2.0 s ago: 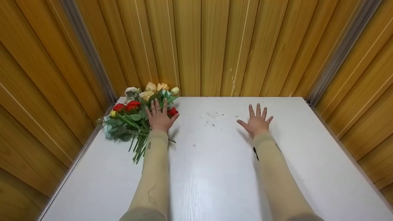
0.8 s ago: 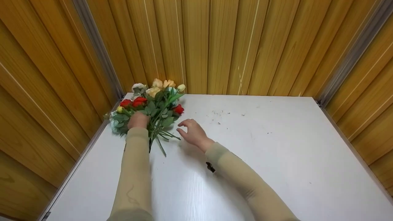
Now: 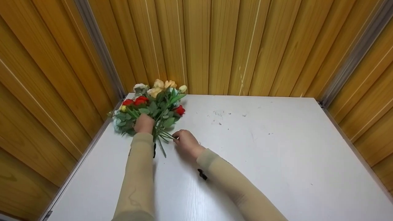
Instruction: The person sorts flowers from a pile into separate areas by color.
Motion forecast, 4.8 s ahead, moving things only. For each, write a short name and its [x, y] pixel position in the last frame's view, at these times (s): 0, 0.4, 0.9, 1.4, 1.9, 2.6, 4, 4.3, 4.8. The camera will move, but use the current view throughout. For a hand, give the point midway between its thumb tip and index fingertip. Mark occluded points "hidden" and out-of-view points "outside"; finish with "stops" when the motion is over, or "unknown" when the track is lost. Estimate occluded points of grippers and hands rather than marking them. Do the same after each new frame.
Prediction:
red rose with broad leaves: [146, 110] [151, 107] [162, 100] [179, 93] [219, 88] [279, 94] [307, 114] stops
long-stemmed red rose: [133, 109] [133, 109] [133, 109] [133, 109] [133, 109] [133, 109] [141, 113] [142, 113] [157, 106]
left hand: [155, 125] [164, 117] [173, 108] [189, 105] [172, 118] [156, 126] [157, 117] [154, 116] [166, 110]
right hand: [176, 140] [174, 137] [179, 132] [194, 131] [231, 129] [286, 136] [327, 147] [328, 148] [301, 133]

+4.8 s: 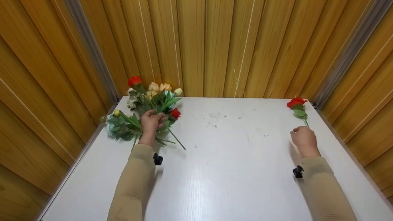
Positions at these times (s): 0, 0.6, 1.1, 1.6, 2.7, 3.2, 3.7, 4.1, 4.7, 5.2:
long-stemmed red rose: [152, 109] [193, 115] [210, 117] [224, 118] [309, 113] [309, 116] [309, 120] stops
yellow tulip: [131, 122] [131, 122] [131, 122] [131, 122] [131, 122] [131, 121] [130, 113] [131, 112] [136, 96] [179, 99]
left hand: [161, 113] [200, 121] [216, 123] [202, 122] [146, 132] [145, 130] [140, 124] [140, 121] [147, 108] [187, 110]
right hand: [296, 134] [238, 137] [219, 145] [233, 141] [319, 139] unknown

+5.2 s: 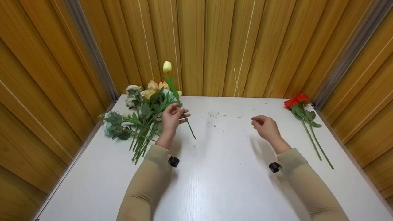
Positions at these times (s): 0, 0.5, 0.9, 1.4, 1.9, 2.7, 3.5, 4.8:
yellow tulip: [177, 98] [206, 109] [209, 114] [240, 109] [264, 111] [275, 122] stops
pale yellow tulip: [135, 122] [135, 122] [135, 122] [135, 122] [135, 122] [132, 119] [141, 118] [191, 111]
left hand: [186, 109] [212, 118] [212, 120] [167, 118] [148, 128] [144, 129] [145, 121] [195, 113]
right hand: [256, 122] [221, 134] [224, 137] [252, 131] [273, 130] [284, 138] [283, 139] [225, 133]

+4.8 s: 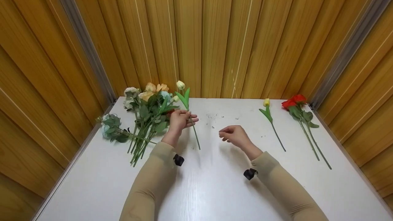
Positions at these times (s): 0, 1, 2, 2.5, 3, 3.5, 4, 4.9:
pale yellow tulip: [189, 113] [232, 116] [278, 118] [277, 121] stops
cream tulip: [160, 112] [160, 112] [160, 112] [160, 113] [162, 115] [165, 115] [174, 108] [205, 112]
left hand: [193, 114] [178, 118] [154, 128] [154, 125] [155, 125] [161, 124] [178, 119] [212, 126]
right hand: [223, 135] [239, 136] [281, 132] [281, 135] [280, 137] [281, 135] [266, 128] [216, 142]

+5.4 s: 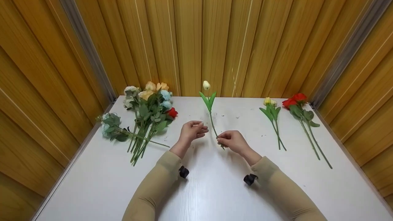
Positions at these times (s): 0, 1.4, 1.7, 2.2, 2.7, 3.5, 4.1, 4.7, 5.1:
cream tulip: [211, 114] [274, 119] stops
blue flower sprig with green bud: [118, 130] [117, 129] [117, 128] [122, 125] [124, 121] [151, 103] [196, 108] [207, 110] [230, 111]
left hand: [206, 125] [138, 138] [136, 137] [133, 129] [135, 127] [162, 115] [202, 119] [195, 123] [164, 124]
right hand: [222, 141] [281, 136] [281, 137] [280, 139] [280, 139] [247, 131] [207, 141] [218, 142] [238, 140]

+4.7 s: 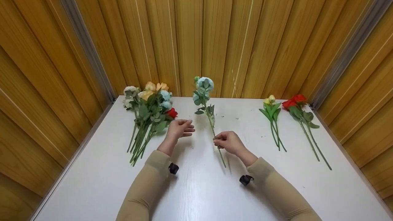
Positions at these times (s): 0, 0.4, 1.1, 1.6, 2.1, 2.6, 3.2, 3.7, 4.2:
blue flower sprig with green bud: [208, 110] [230, 111] [246, 118] stops
light blue flower sprig: [156, 114] [156, 114] [156, 114] [156, 114] [157, 113] [157, 106] [189, 106] [207, 109] [242, 105]
left hand: [195, 123] [163, 124] [164, 103] [155, 136] [155, 133] [159, 124] [195, 124] [210, 129] [173, 126]
right hand: [218, 143] [238, 140] [250, 140] [251, 142] [252, 142] [252, 138] [218, 137] [212, 146] [244, 135]

